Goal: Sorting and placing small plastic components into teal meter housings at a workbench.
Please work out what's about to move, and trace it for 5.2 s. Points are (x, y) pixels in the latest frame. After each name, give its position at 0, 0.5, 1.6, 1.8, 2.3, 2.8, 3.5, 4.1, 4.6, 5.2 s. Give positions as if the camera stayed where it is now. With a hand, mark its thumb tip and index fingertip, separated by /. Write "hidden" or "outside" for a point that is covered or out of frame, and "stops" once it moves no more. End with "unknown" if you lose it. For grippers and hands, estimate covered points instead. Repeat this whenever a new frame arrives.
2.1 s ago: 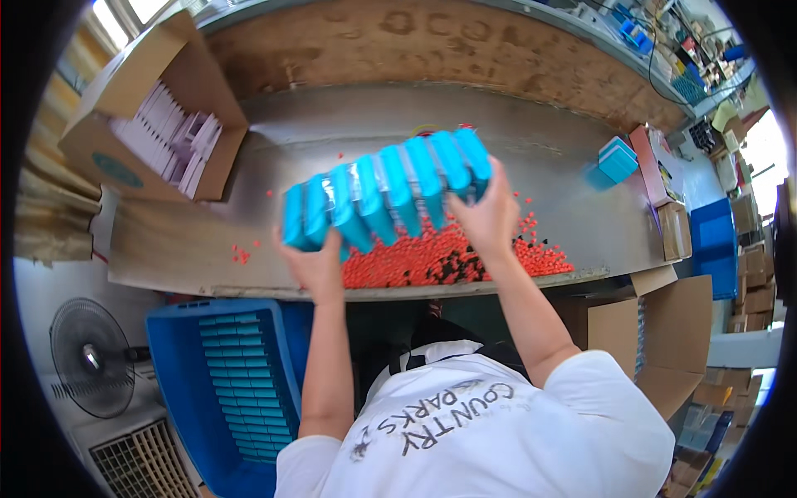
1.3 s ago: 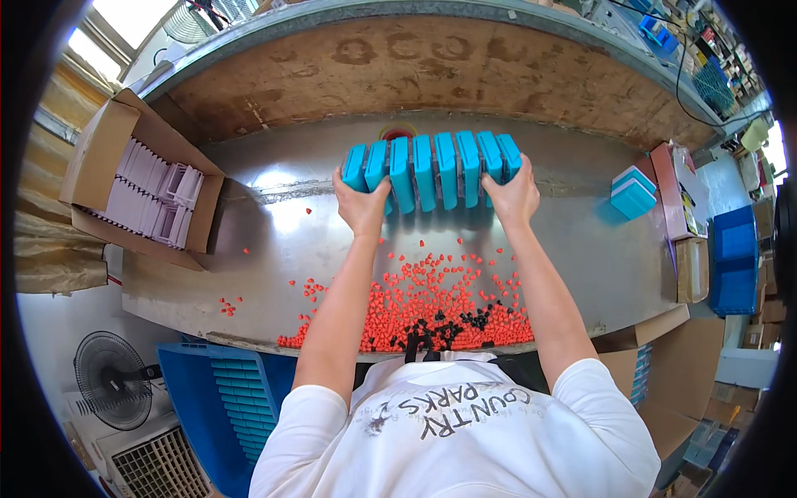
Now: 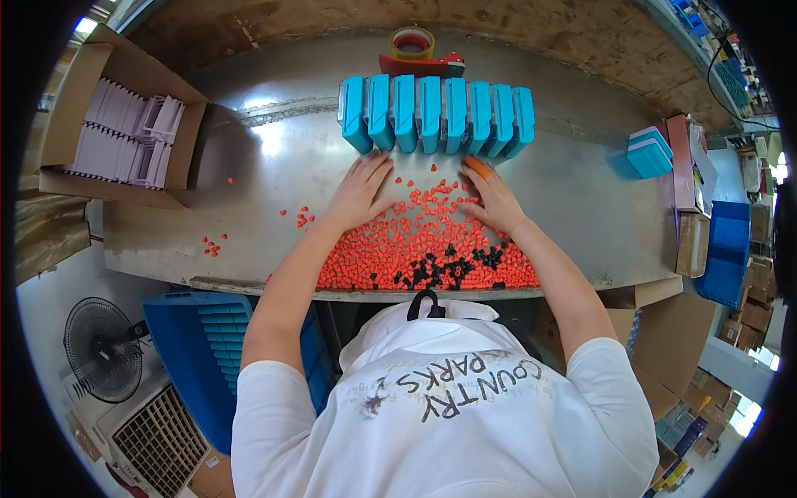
teal meter housing with clear face: (354, 112) (354, 112) (306, 151) (321, 144) (272, 161) (272, 161) (251, 155) (258, 172) (258, 201) (258, 201)
teal meter housing with clear face: (380, 111) (380, 111) (334, 145) (350, 147) (345, 146) (302, 187) stops
teal meter housing with clear face: (405, 112) (405, 112) (361, 143) (381, 150) (381, 150) (365, 144) (350, 161) (350, 161) (351, 179) (353, 184)
teal meter housing with clear face: (430, 113) (430, 113) (386, 146) (408, 166) stops
teal meter housing with clear face: (455, 115) (455, 115) (415, 148) (453, 149) (453, 149) (453, 149) (452, 152) (460, 166) (458, 173) (465, 181)
teal meter housing with clear face: (478, 117) (478, 117) (445, 150) (488, 155) (488, 155) (495, 153) (511, 171) stops
teal meter housing with clear face: (501, 120) (501, 120) (469, 151) (510, 157) (530, 163) (549, 169) (549, 169) (552, 172) (557, 188) (557, 188)
teal meter housing with clear face: (522, 121) (522, 121) (493, 149) (541, 172) (587, 181) stops
left hand: (394, 200)/(390, 163) (419, 222)/(414, 179) (386, 144)/(352, 117) (339, 126)/(320, 102) (336, 140)/(321, 118) (393, 155)/(376, 125) (279, 154)/(245, 137) (285, 175)/(246, 155) (361, 218)/(357, 179) (415, 265)/(406, 258)
right hand: (463, 205)/(468, 167) (425, 213)/(420, 173) (471, 149)/(519, 128) (530, 154)/(562, 136) (529, 175)/(530, 153) (489, 180)/(491, 156) (442, 168)/(467, 126) (526, 170)/(561, 151) (441, 205)/(456, 161) (447, 263)/(451, 254)

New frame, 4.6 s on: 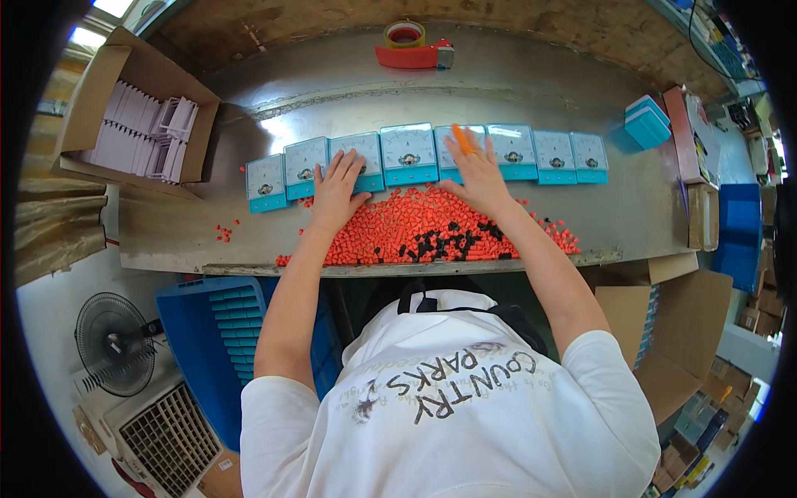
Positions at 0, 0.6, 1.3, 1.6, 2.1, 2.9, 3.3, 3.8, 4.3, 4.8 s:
left hand: (367, 199)/(362, 160) (420, 241)/(411, 235) (445, 225)/(443, 222) (448, 229)/(447, 222) (444, 181)/(442, 173) (449, 181)/(447, 177) (448, 177)/(441, 176) (452, 180)/(448, 176) (450, 179)/(440, 178) (459, 195)/(465, 188)
right hand: (443, 181)/(454, 137) (452, 238)/(456, 228) (466, 209)/(470, 204) (496, 187)/(499, 184) (507, 172)/(506, 168) (501, 179)/(508, 174) (507, 193)/(513, 196) (509, 214)/(510, 210) (549, 178)/(550, 174) (543, 175)/(554, 178)

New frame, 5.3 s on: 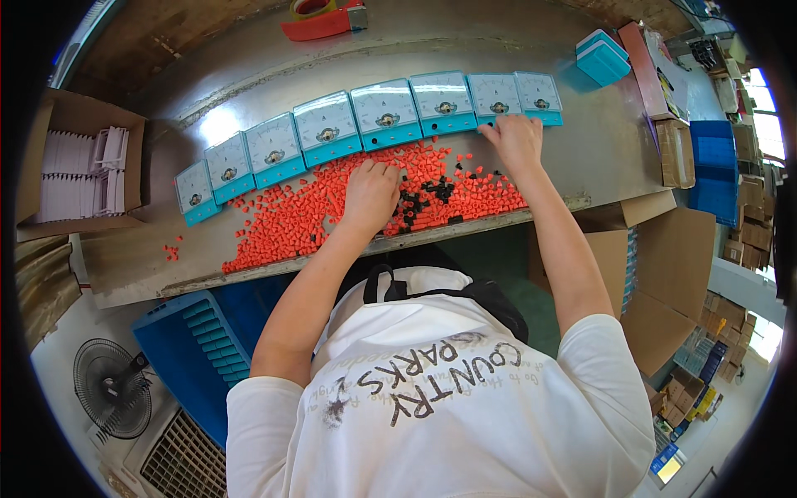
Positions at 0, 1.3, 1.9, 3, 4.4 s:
left hand: (393, 186)/(395, 177) (322, 160)/(318, 153) (334, 158)/(335, 146) (369, 178)/(369, 171) (273, 178)/(270, 171)
right hand: (489, 138)/(499, 138) (538, 121)/(539, 117) (534, 118)/(544, 121) (461, 126)/(460, 122) (452, 120)/(466, 120)

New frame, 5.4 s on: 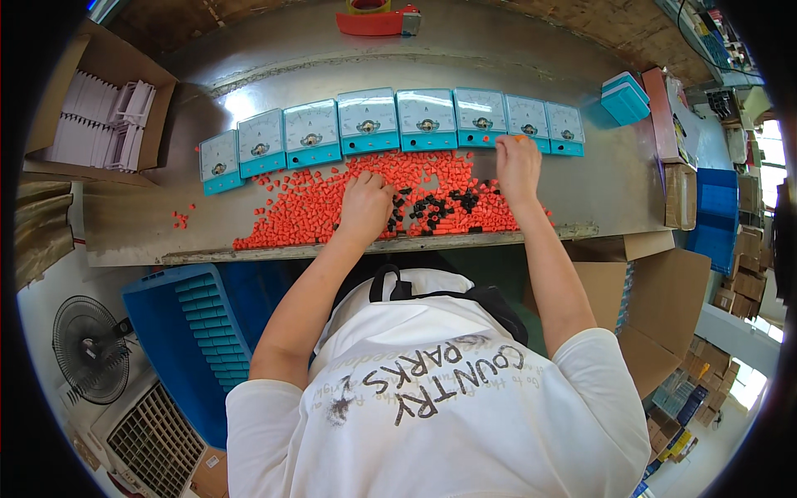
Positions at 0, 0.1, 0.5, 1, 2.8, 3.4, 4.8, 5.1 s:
left hand: (386, 201)/(386, 197) (390, 202)/(390, 196) (394, 201)/(393, 193) (304, 174)/(303, 165) (411, 196)/(410, 194) (259, 175)/(256, 167) (214, 155)/(211, 138) (227, 207)/(221, 188)
right hand: (497, 148)/(498, 145) (503, 143)/(503, 139) (500, 140)/(503, 140) (487, 142)/(500, 153) (436, 141)/(451, 140) (438, 165)/(445, 161) (356, 153)/(355, 149) (362, 153)/(361, 149)

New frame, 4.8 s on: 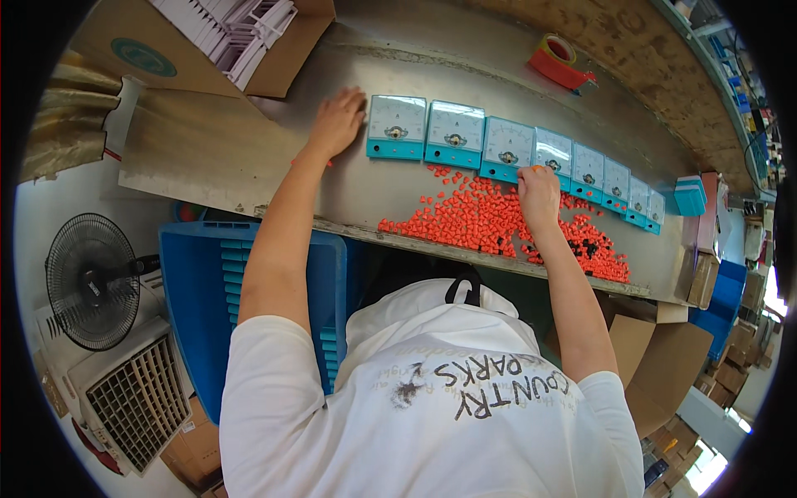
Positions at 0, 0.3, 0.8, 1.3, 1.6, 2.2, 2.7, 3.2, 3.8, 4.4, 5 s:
teal meter housing with clear face: (396, 127) (396, 127) (396, 127) (397, 125) (409, 116) stops
left hand: (362, 116)/(363, 96) (367, 177)/(365, 154) (403, 205)/(399, 195) (374, 131)/(367, 122) (404, 162)/(406, 152) (417, 167)/(417, 161) (401, 141)/(398, 134) (403, 144)/(401, 136) (436, 177)/(439, 172) (416, 143)/(417, 135) (419, 145)/(419, 137)
right hand: (521, 180)/(522, 176) (525, 181)/(526, 178) (521, 174)/(534, 177) (519, 172)/(530, 175) (509, 189)/(515, 192) (526, 181)/(525, 177) (521, 172)/(522, 170) (510, 172)/(510, 171) (508, 166)/(516, 166) (495, 189)/(502, 190) (566, 188)/(569, 187)

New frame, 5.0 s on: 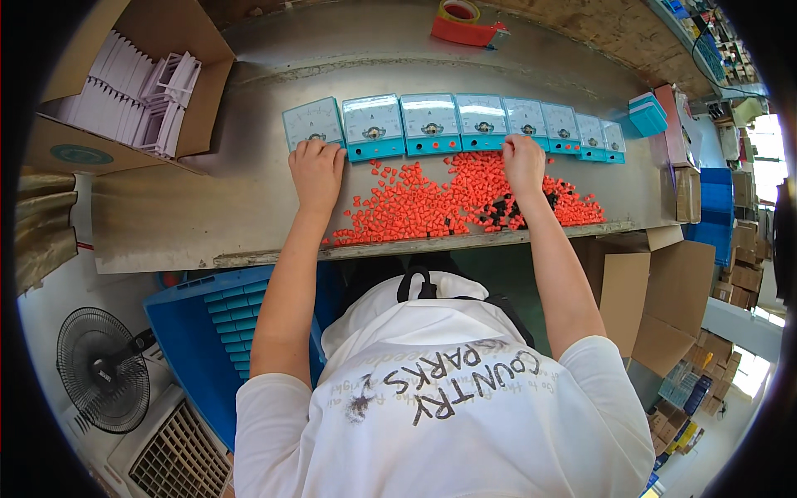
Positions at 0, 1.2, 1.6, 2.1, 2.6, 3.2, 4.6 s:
left hand: (338, 155)/(336, 147) (378, 154)/(370, 152) (383, 158)/(385, 150) (389, 171)/(391, 168) (392, 153)/(387, 149) (402, 165)/(407, 157) (398, 174)/(397, 167)
right hand: (503, 145)/(506, 143) (496, 158)/(504, 160) (491, 167)/(496, 166) (495, 144)/(494, 142) (491, 146)/(487, 141) (480, 143)/(489, 141) (484, 145)/(485, 144)

